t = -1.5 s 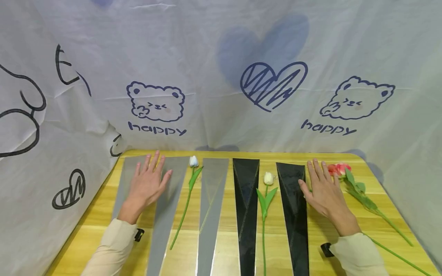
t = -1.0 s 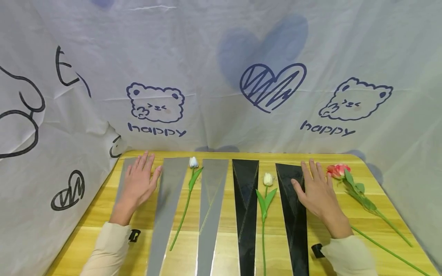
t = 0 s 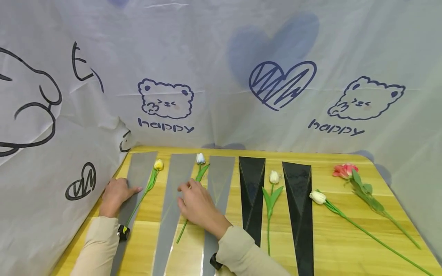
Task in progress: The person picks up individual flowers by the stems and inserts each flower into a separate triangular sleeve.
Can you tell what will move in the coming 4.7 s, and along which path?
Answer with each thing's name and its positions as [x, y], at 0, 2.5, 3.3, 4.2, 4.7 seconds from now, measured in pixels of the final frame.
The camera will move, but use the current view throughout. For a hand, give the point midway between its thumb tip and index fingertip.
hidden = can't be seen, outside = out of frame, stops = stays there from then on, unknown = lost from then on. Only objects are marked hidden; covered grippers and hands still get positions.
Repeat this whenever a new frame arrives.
yellow tulip: [148, 188] [158, 185] [226, 162] [272, 158] [277, 158]
gray triangular flower sleeve: [128, 209] [126, 199] [197, 183] [217, 187] [217, 185]
left hand: [136, 185] [134, 182] [183, 157] [201, 155] [204, 158]
right hand: [179, 191] [163, 191] [227, 169] [270, 164] [273, 164]

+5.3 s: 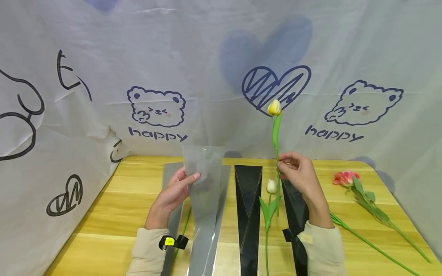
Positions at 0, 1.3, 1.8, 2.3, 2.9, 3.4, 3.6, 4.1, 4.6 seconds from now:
yellow tulip: [277, 153] [317, 133] [289, 136] [262, 147] [251, 158] [248, 166] [246, 167] stops
gray triangular flower sleeve: [205, 205] [208, 199] [214, 199] [216, 199] [220, 200] [220, 202] [220, 201] [219, 198] [217, 199]
left hand: [199, 169] [212, 178] [218, 181] [221, 182] [226, 182] [227, 182] [227, 183] [226, 181] [224, 181]
right hand: [272, 161] [292, 144] [273, 146] [253, 155] [241, 167] [239, 171] [238, 172] [247, 166] [266, 151]

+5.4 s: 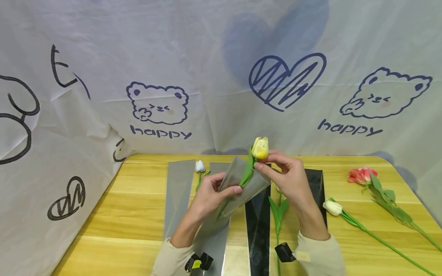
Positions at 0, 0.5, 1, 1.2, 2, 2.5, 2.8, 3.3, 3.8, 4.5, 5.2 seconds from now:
yellow tulip: [244, 182] [240, 184] [239, 185] [238, 184] [222, 178] [227, 177] [239, 171] [228, 164] [224, 159] [229, 161] [228, 154]
gray triangular flower sleeve: [226, 205] [222, 210] [222, 214] [222, 213] [221, 204] [226, 205] [242, 197] [232, 188] [227, 181] [231, 182] [232, 178]
left hand: [238, 183] [239, 184] [241, 184] [240, 182] [224, 167] [217, 166] [222, 175] [214, 165] [209, 162] [214, 163] [227, 173]
right hand: [254, 163] [252, 170] [245, 175] [245, 174] [246, 170] [245, 172] [252, 165] [246, 169] [245, 166] [245, 164] [255, 157]

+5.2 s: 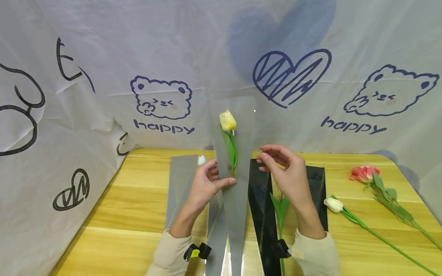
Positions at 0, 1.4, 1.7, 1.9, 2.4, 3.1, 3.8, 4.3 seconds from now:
yellow tulip: [232, 149] [144, 188] [146, 182] stops
gray triangular flower sleeve: [235, 172] [135, 216] [137, 208] stops
pale blue-white tulip: [201, 163] [201, 163] [201, 163] [201, 163] [201, 163] [197, 197] [244, 164] [265, 167]
gray triangular flower sleeve: [175, 199] [175, 199] [175, 199] [175, 199] [172, 210] [170, 205] [182, 196] [191, 193]
left hand: [229, 168] [141, 196] [149, 187] [165, 182] [177, 177] [177, 171] [193, 168] [198, 166]
right hand: [258, 153] [205, 200] [203, 203] [201, 202] [200, 200] [198, 196] [241, 164] [260, 161]

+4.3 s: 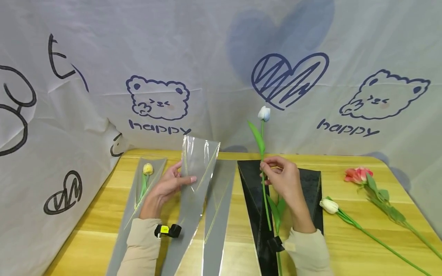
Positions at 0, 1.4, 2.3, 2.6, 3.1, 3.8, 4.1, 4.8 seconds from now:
pale blue-white tulip: [263, 169] [294, 143] [299, 141] [290, 143] [271, 147] [255, 159] [249, 159] [256, 164]
gray triangular flower sleeve: [193, 198] [209, 199] [213, 200] [213, 200] [217, 200] [220, 199] [217, 197] [218, 203]
left hand: [195, 167] [215, 177] [219, 181] [221, 181] [223, 180] [228, 178] [224, 178] [228, 183]
right hand: [258, 162] [284, 146] [287, 144] [279, 145] [261, 152] [248, 161] [274, 145] [282, 145]

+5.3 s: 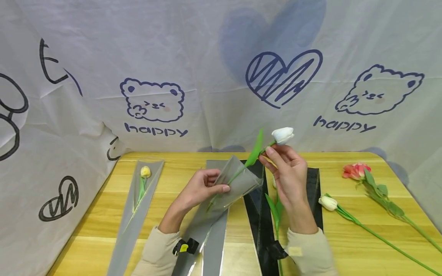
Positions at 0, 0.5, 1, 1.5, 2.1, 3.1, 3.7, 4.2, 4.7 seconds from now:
pale blue-white tulip: [245, 167] [233, 174] [230, 178] [229, 179] [226, 179] [233, 180] [226, 175] [238, 174] [232, 168]
gray triangular flower sleeve: [216, 203] [212, 203] [211, 204] [211, 204] [210, 205] [219, 190] [216, 198] [230, 193] [228, 189]
left hand: [226, 183] [227, 178] [227, 177] [228, 178] [227, 177] [233, 184] [229, 177] [222, 170] [217, 167]
right hand: [266, 148] [250, 155] [243, 160] [242, 162] [239, 164] [260, 156] [256, 151] [253, 154] [247, 153]

